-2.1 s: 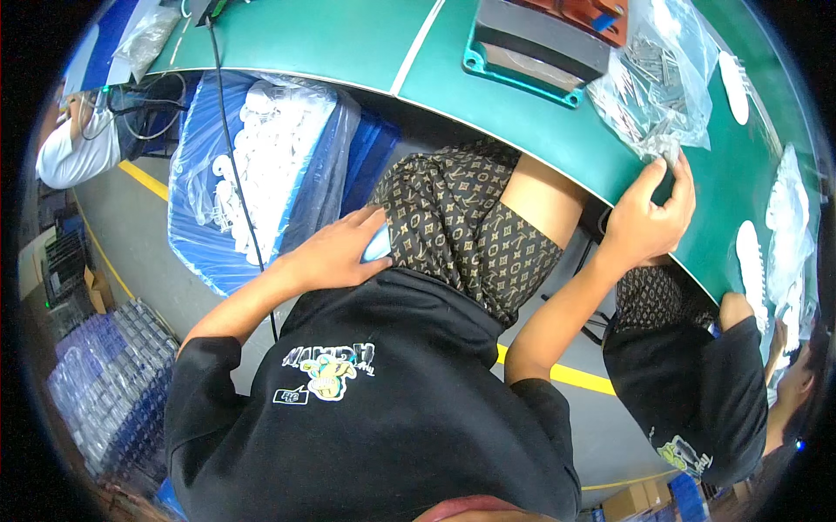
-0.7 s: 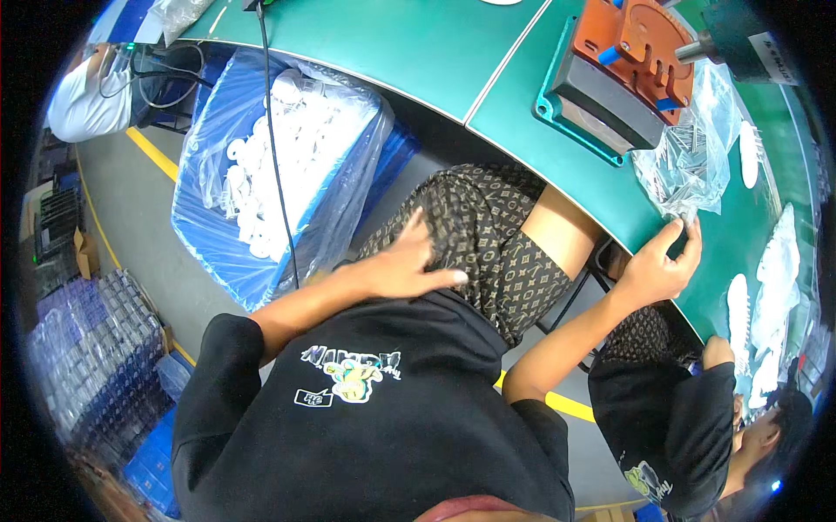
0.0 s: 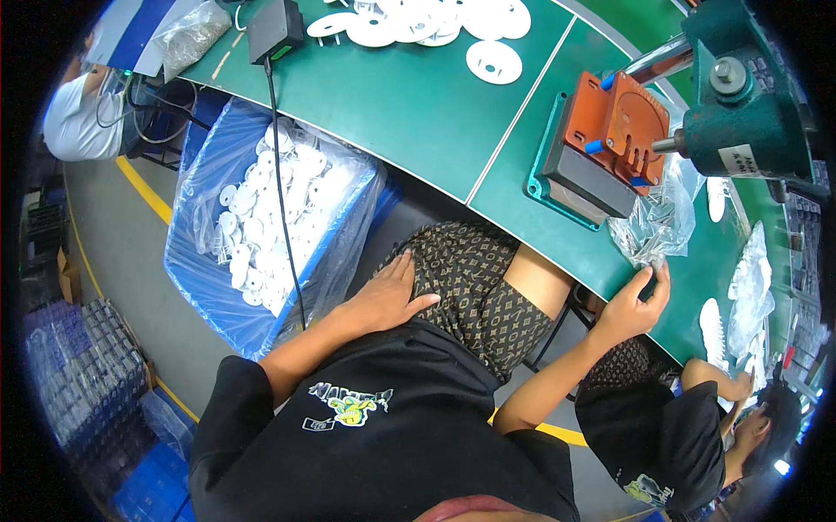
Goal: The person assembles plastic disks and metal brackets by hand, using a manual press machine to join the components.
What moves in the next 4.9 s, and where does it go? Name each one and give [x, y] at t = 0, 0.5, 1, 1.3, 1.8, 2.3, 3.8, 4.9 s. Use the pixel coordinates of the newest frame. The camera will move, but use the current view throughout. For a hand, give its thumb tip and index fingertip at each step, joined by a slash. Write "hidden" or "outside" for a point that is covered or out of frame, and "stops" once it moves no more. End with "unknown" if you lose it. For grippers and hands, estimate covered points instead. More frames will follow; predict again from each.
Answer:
white plastic disk: [494, 61] [494, 61] [494, 61] [490, 56] [481, 160] [501, 194] [608, 158] [626, 125]
small metal pin: hidden hidden hidden hidden [654, 224] [530, 206] hidden hidden
left hand: [432, 302]/[407, 258] [434, 297]/[407, 238] [454, 163]/[465, 150] [470, 71]/[478, 46] [489, 125]/[487, 116] [499, 205]/[520, 162] [583, 190]/[616, 170] [604, 151]/[633, 106]
right hand: [649, 270]/[658, 266] [655, 283]/[666, 275] [637, 189]/[661, 169] [628, 183]/[633, 177] [650, 232]/[660, 217] [536, 225]/[546, 204] [607, 253]/[612, 227] unknown

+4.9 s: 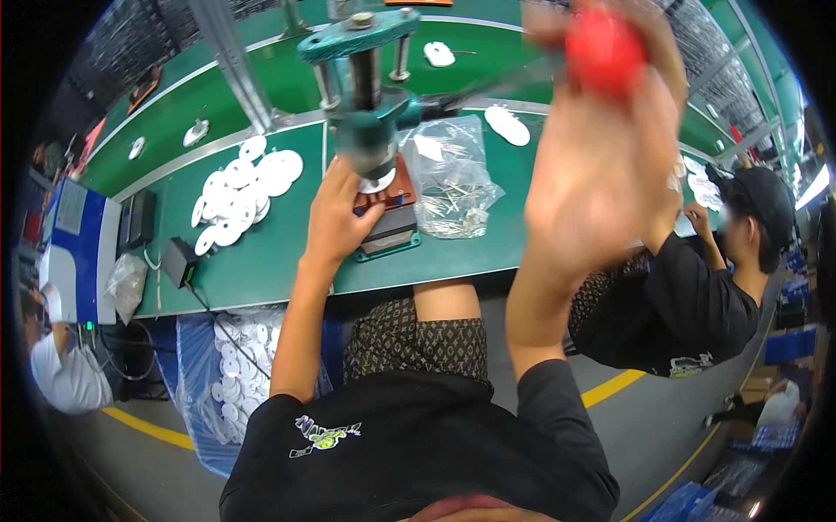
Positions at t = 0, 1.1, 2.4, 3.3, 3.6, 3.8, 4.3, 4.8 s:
press lever with red knob: [522, 76] [458, 84] stops
white plastic disk: [376, 177] [522, 148] [520, 141] stops
white plastic disk: [285, 166] [286, 172] [318, 214] [335, 262] [363, 278] [362, 278] [350, 276] [383, 194]
small metal pin: hidden hidden hidden [453, 210] [384, 268] [383, 271] [373, 283] hidden
left hand: [376, 204]/[366, 167] [292, 187]/[281, 168] [296, 228]/[293, 221] [354, 273]/[327, 239] [377, 293]/[368, 255] [376, 293]/[367, 256] [365, 290]/[355, 260] [369, 224]/[380, 202]
right hand: [619, 174]/[583, 151] [507, 153]/[523, 142] [423, 199]/[427, 194] [460, 215]/[455, 205] [394, 267]/[396, 261] [391, 271]/[394, 264] [387, 284]/[391, 264] [411, 270]/[414, 257]

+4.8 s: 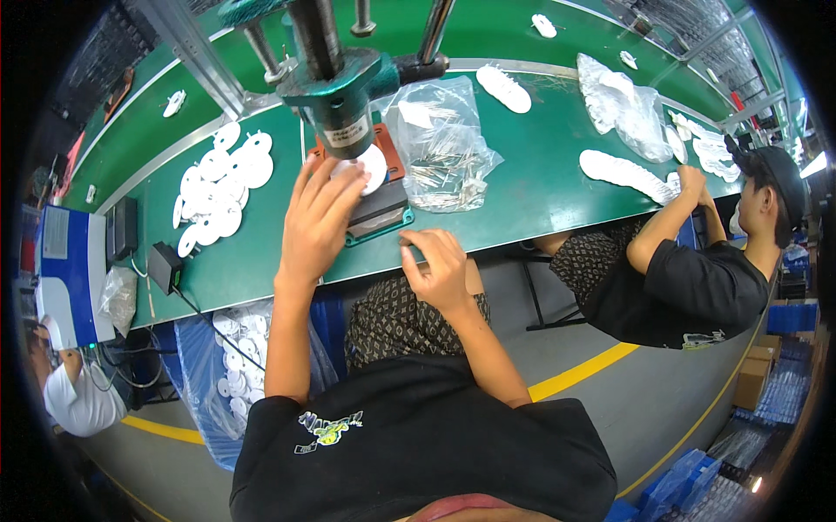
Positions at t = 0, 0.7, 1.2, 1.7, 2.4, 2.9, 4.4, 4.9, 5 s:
press lever with red knob: [436, 29] outside outside [449, 3] stops
white plastic disk: [364, 170] [342, 152] [343, 153] [440, 209] [522, 104] stops
white plastic disk: hidden hidden hidden hidden [282, 176] [288, 216] [311, 243] [353, 158] [366, 155]
left hand: [353, 203]/[362, 179] [358, 175]/[337, 141] [349, 181]/[333, 150] [361, 248]/[362, 227] [289, 182]/[286, 152] [295, 216]/[283, 189] [326, 255]/[306, 221] [375, 184]/[361, 155] [382, 180]/[364, 146]

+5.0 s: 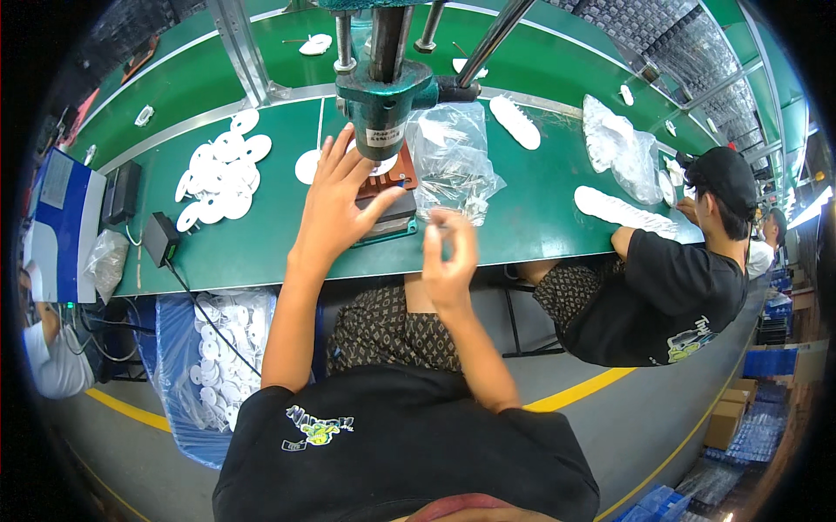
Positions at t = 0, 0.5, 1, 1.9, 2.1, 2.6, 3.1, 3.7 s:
press lever with red knob: [495, 37] [522, 94] [512, 15] stops
white plastic disk: [379, 162] [371, 162] [381, 169] [532, 146] [528, 141] stops
white plastic disk: [310, 167] [310, 167] [310, 167] [312, 167] [303, 174] [305, 188] [299, 188] [311, 225]
left hand: [391, 188]/[378, 154] [382, 190]/[369, 156] [381, 193]/[374, 161] [314, 173]/[306, 158] [290, 165]/[291, 166] [295, 167]/[295, 166] [317, 187]/[298, 163] [306, 240]/[308, 222]
right hand: [426, 230]/[435, 213] [674, 142]/[606, 109] [588, 44]/outside [520, 149]/[535, 141] [521, 148]/[534, 140] [521, 143]/[539, 136] [463, 185]/[466, 184] [441, 188]/[445, 179]

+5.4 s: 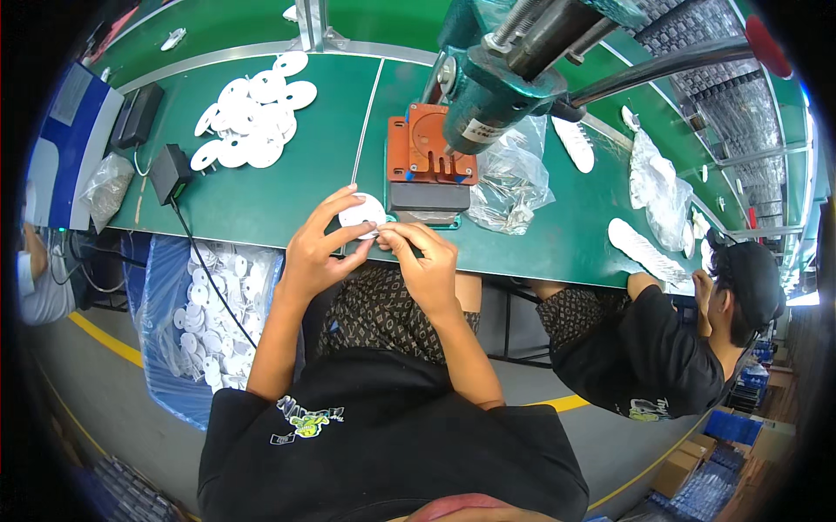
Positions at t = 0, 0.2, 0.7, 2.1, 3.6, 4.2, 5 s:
press lever with red knob: [666, 65] [666, 65] [666, 65] [638, 56] [600, 56] stops
white plastic disk: [362, 214] [360, 214] [359, 215] [438, 143] [586, 175] stops
white plastic disk: hidden hidden hidden hidden [263, 147] [309, 188] [357, 211]
left hand: [364, 240]/[370, 225] [361, 240]/[368, 224] [360, 239]/[370, 221] [446, 176]/[435, 132] [270, 156]/[258, 133] [286, 169]/[287, 155] [370, 231]/[356, 183]
right hand: [387, 236]/[384, 225] [383, 233]/[381, 223] [407, 254]/[417, 231] unknown

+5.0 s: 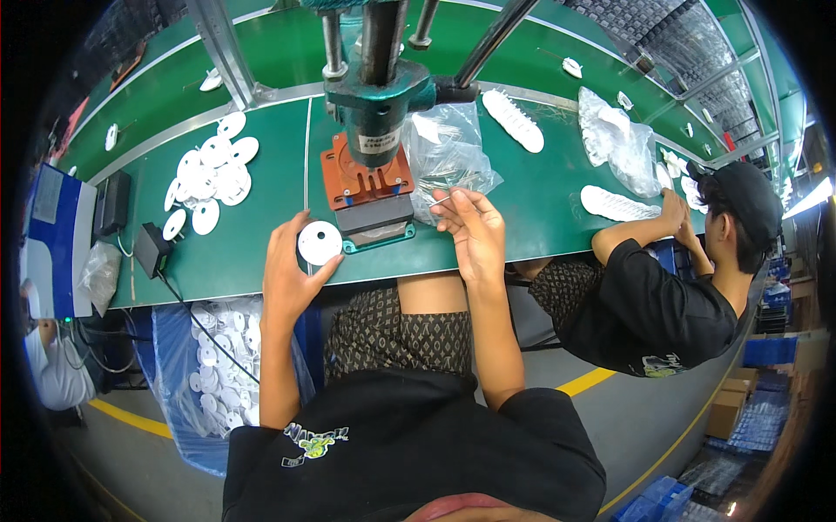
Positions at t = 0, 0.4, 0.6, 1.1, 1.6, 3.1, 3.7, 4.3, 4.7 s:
press lever with red knob: [494, 37] [494, 37] [494, 37] [494, 37] [494, 37] [517, 191] [487, 31] stops
white plastic disk: [320, 243] [332, 255] [332, 258] [331, 255] [316, 231] [382, 163] [374, 250] [542, 150] [538, 146]
small metal pin: [440, 194] [351, 242] [348, 240] [339, 246] hidden hidden hidden hidden hidden
left hand: [337, 258]/[312, 218] [340, 275]/[332, 229] [342, 275]/[331, 230] [340, 273]/[332, 228] [312, 244]/[311, 228] [391, 192]/[377, 137] [366, 261]/[372, 247] [230, 207]/[220, 199] [236, 202]/[228, 200]
right hand: [456, 195]/[451, 191] [360, 248]/[362, 240] [357, 245]/[362, 238] [345, 249]/[347, 237] [430, 242]/[427, 232] [592, 327]/[553, 314] [375, 273]/[397, 245] [532, 156]/[549, 145] [536, 147]/[547, 140]

